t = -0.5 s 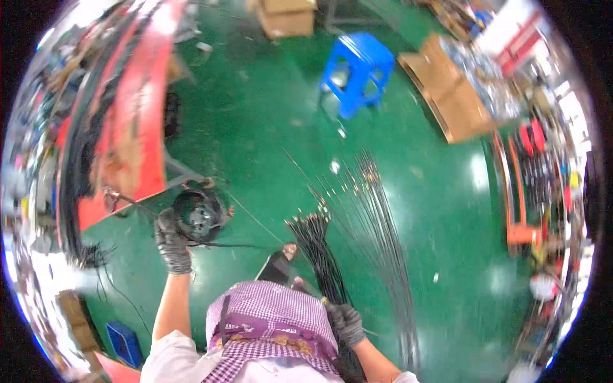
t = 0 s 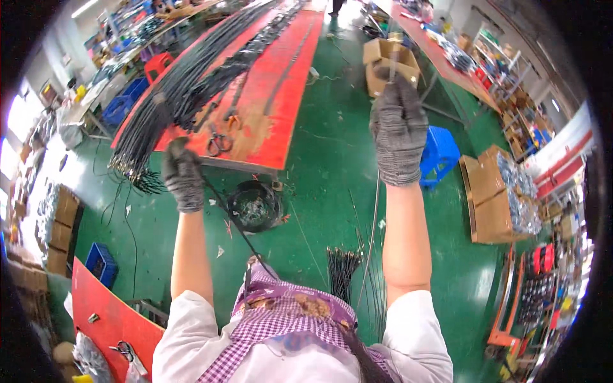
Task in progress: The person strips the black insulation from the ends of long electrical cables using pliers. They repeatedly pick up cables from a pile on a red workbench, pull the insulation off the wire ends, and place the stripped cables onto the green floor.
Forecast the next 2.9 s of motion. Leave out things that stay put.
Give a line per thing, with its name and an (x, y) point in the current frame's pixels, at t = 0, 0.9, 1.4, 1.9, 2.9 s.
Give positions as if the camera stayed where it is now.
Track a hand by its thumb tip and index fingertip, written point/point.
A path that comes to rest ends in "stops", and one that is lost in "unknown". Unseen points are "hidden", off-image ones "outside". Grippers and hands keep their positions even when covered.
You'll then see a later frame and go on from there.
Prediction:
black cable with stripped end: (225, 209) (221, 152) (259, 208) (258, 251) (262, 291)
thin metal rod with brass fitting: (391, 86) (283, 176) (297, 185) (305, 237) (302, 275)
left hand: (186, 145)/(192, 139) (231, 109)/(251, 109) (271, 206)/(287, 210) (274, 244)/(288, 249) (278, 282)/(293, 275)
right hand: (384, 104)/(375, 96) (282, 196)/(282, 191) (293, 202)/(291, 201) (298, 254)/(300, 253) (299, 293)/(304, 291)

